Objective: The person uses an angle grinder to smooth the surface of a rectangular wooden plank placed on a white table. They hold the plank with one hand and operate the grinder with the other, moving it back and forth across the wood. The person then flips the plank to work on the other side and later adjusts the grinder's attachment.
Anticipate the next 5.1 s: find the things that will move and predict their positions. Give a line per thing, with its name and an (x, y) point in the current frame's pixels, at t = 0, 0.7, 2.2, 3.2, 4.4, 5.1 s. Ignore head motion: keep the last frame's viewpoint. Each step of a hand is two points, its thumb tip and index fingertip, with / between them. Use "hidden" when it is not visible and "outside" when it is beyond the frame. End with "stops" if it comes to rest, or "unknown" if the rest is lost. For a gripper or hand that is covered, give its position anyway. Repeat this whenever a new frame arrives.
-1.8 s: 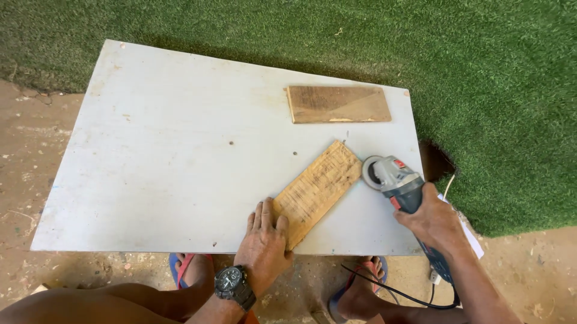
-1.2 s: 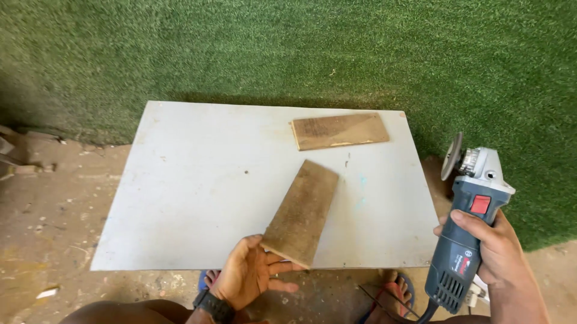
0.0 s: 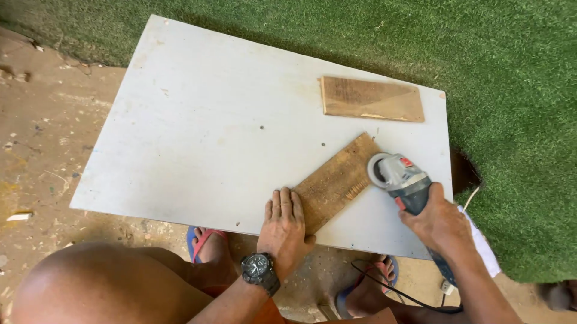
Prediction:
blue and silver angle grinder: (413, 193) (413, 187) (379, 188) (391, 171) (392, 164) (403, 171)
left hand: (316, 238)/(295, 191) (315, 237)/(299, 219) stops
right hand: (399, 213)/(426, 200) (401, 208)/(426, 189) (364, 209)/(393, 193) (379, 193)/(406, 175) (382, 187)/(404, 163) (390, 191)/(414, 175)

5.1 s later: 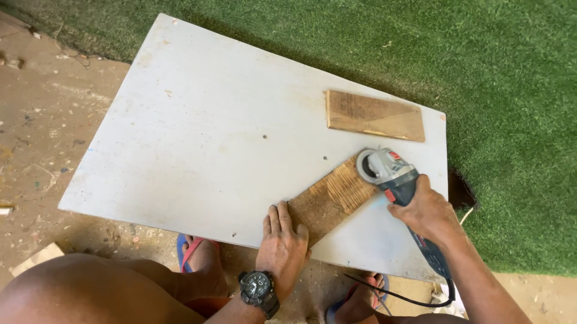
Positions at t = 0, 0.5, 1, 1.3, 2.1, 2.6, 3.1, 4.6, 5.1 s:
blue and silver angle grinder: (402, 187) (416, 176) (377, 206) (385, 189) (409, 187) (421, 203) (410, 204) (416, 215) (421, 196)
right hand: (388, 207)/(413, 192) (401, 194)/(427, 181) (367, 229)/(392, 207) (372, 210)/(400, 192) (392, 205)/(419, 192) (406, 222)/(431, 208) (396, 224)/(421, 209) (403, 235)/(428, 222) (406, 215)/(431, 203)

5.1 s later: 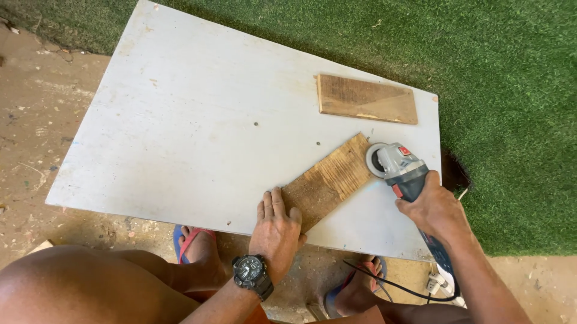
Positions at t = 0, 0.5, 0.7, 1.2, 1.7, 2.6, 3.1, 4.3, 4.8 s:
blue and silver angle grinder: (411, 182) (395, 183) (384, 195) (389, 186) (395, 183) (358, 172) (366, 170) (396, 207) (414, 192)
right hand: (396, 201)/(422, 188) (381, 204)/(408, 185) (372, 218)/(396, 196) (377, 207)/(402, 186) (382, 205)/(406, 185) (349, 201)/(372, 166) (357, 197)/(379, 170) (382, 228)/(407, 206) (398, 210)/(424, 195)

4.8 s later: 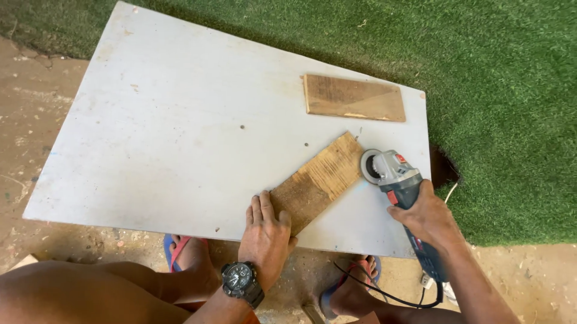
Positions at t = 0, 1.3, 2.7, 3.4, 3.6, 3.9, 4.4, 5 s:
rectangular wooden plank: (314, 185) (314, 185) (313, 183) (273, 182) (264, 186) (290, 175) (291, 179) (334, 188)
blue and silver angle grinder: (404, 191) (392, 202) (388, 195) (480, 215) (487, 214) (492, 215) (484, 220) (451, 222)
left hand: (293, 240)/(278, 217) (294, 239)/(278, 215) (294, 237)/(278, 215) (264, 242)/(239, 224) (288, 268)/(255, 235) (323, 263)/(317, 246) (236, 186)/(276, 135) (307, 243)/(291, 181)
right hand: (389, 209)/(414, 193) (380, 223)/(408, 208) (375, 216)/(399, 198) (460, 213)/(468, 203) (471, 213)/(473, 207) (474, 212)/(473, 208) (472, 217)/(465, 215) (430, 222)/(446, 205)

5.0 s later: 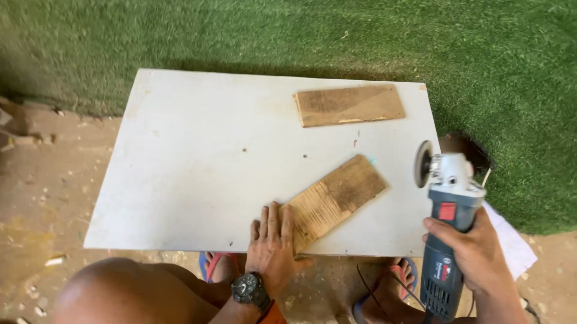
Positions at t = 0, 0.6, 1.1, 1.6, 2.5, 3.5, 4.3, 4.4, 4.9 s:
rectangular wooden plank: (328, 203) (318, 205) stops
blue and silver angle grinder: (452, 221) (384, 225) (402, 211) (413, 206) (390, 209) (384, 222) (413, 198) (413, 197) (391, 192)
left hand: (314, 262)/(287, 203) (307, 259)/(278, 207) (307, 264)/(278, 212) (307, 264)/(279, 212) (306, 262)/(278, 215) (307, 261)/(289, 229) stops
right hand: (427, 224)/(446, 203) (372, 245)/(401, 229) (388, 230)/(416, 211) (397, 223)/(428, 207) (378, 231)/(401, 206) (371, 243)/(398, 223) (398, 217)/(427, 201) (399, 214)/(430, 201) (377, 214)/(403, 192)

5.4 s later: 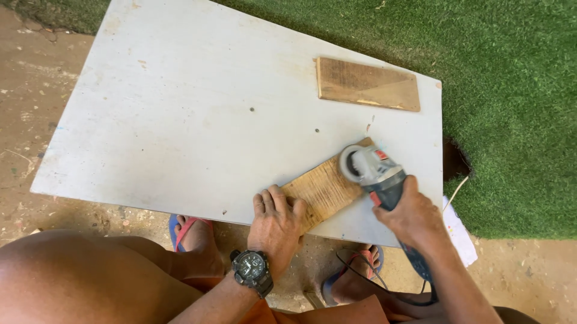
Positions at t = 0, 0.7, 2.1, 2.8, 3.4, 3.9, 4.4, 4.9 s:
blue and silver angle grinder: (388, 189) (396, 177) (395, 180) (395, 186) (402, 186) (405, 173) (410, 170) (398, 205)
left hand: (302, 239)/(292, 206) (301, 239)/(291, 205) (295, 220)/(291, 211) (295, 219)/(292, 214) (300, 232)/(290, 213) (302, 231)/(293, 214) (302, 231)/(291, 212) (306, 237)/(292, 214)
right hand: (373, 210)/(399, 187) (381, 196)/(409, 176) (378, 200)/(405, 178) (378, 206)/(405, 184) (386, 205)/(412, 186) (389, 192)/(417, 175) (395, 188)/(423, 173) (386, 227)/(410, 205)

